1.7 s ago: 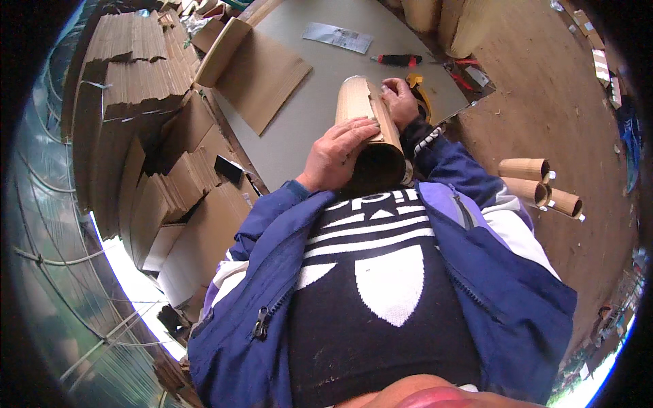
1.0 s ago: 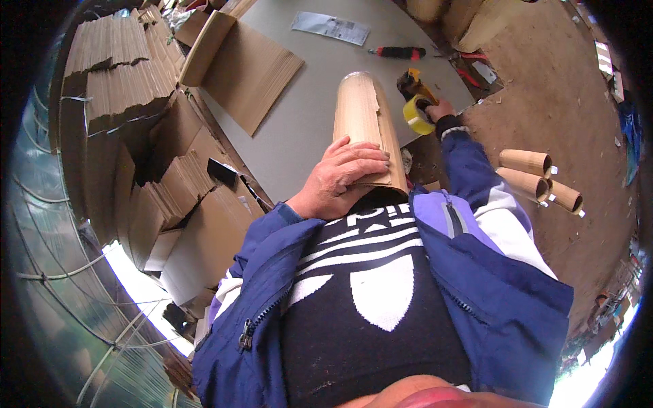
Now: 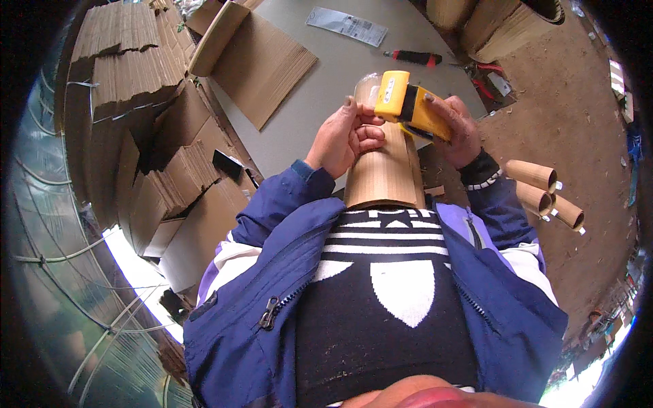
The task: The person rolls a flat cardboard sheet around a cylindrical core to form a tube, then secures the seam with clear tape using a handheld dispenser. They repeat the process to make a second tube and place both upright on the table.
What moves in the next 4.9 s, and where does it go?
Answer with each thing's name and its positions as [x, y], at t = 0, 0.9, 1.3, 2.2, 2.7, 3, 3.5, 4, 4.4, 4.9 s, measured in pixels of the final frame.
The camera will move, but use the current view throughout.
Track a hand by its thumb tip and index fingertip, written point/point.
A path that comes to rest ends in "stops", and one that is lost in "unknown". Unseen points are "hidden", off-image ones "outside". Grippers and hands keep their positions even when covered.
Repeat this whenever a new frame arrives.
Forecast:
rolled cardboard tube: [382, 151] [375, 136] [372, 141] [313, 137] [303, 142] [301, 141] [279, 136] [275, 126] [289, 142] [304, 125]
yellow tape dispenser: [410, 107] [413, 144] [374, 138] [360, 157] [302, 148] [340, 173] [305, 104] [384, 122] [380, 119] [377, 107]
left hand: [350, 99]/[373, 110] [353, 177]/[356, 170] [332, 184]/[335, 161] [292, 172]/[285, 153] [286, 179]/[273, 153] [294, 191]/[273, 161] [265, 170]/[266, 163] [249, 147]/[249, 135] [234, 136]/[242, 122] [225, 136]/[237, 109]
right hand: [439, 128]/[425, 97] [446, 147]/[411, 120] [407, 116]/[361, 104] [388, 136]/[351, 119] [347, 113]/[310, 111] [378, 144]/[350, 135] [345, 104]/[344, 68] [392, 120]/[399, 116] [382, 114]/[390, 98] [471, 84]/[472, 82]

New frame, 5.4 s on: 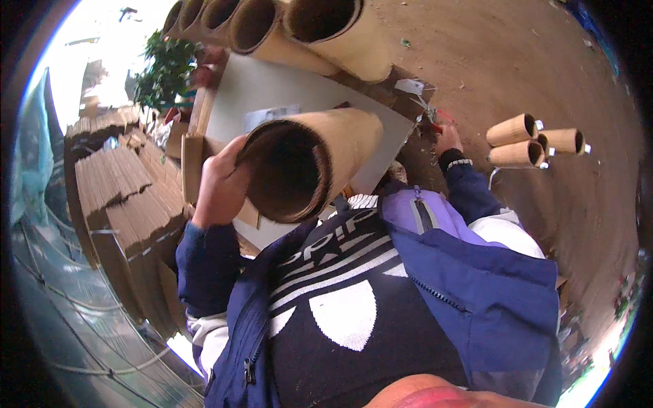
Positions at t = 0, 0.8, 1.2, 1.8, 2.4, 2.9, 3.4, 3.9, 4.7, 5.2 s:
rolled cardboard tube: [311, 160] [401, 69] [401, 69] [401, 69] [390, 64] [394, 68] [406, 75] stops
red-handled pruning shears: [431, 118] [441, 141] [399, 156] [369, 157] stops
left hand: [250, 162]/[259, 139] [349, 71]/[330, 57] [338, 153]/[338, 151] [345, 171]/[343, 165] [338, 184]/[336, 177] [320, 206]/[320, 197] [317, 235]/[315, 227] [308, 249]/[306, 240] [320, 226]/[316, 218] [325, 240]/[321, 232]
right hand: [437, 132]/[436, 128] [442, 160]/[444, 156] [404, 174]/[405, 169] [423, 105]/[411, 88] [381, 79]/[393, 73] [385, 70]/[396, 56] [330, 139]/[331, 141] [383, 76]/[377, 57] [413, 99]/[406, 75] [344, 187]/[348, 170]

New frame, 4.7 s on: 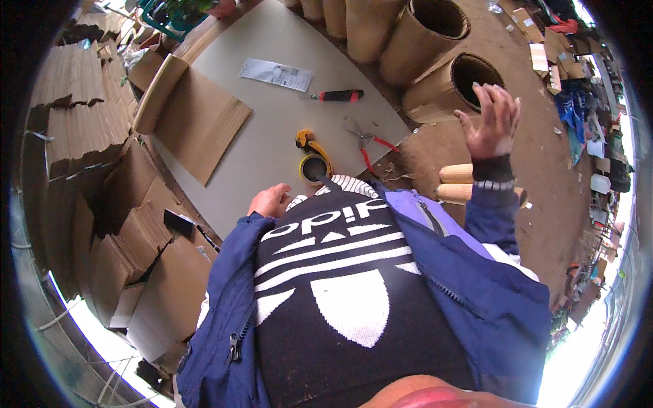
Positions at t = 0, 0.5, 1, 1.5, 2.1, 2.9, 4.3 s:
yellow tape dispenser: [313, 158] [310, 160] [349, 132] [348, 100] stops
red-handled pruning shears: [367, 143] [367, 143] [367, 143] [367, 143] [383, 135] [392, 132] [392, 132]
corrugated cardboard sheet with curled end: [194, 117] [194, 117] [194, 117] [194, 117] [194, 117] [191, 120] [204, 136]
left hand: [290, 200]/[287, 190] [293, 215]/[289, 206] [298, 222]/[292, 214] [300, 219]/[296, 213] [303, 219]/[298, 212] [242, 161]/[227, 151] [254, 182]/[237, 174]
right hand: [461, 111]/[472, 92] [321, 169]/[329, 154] [356, 137]/[356, 123] [359, 102]/[359, 91] [371, 150]/[366, 140] [381, 191]/[379, 181] [355, 183]/[352, 173]

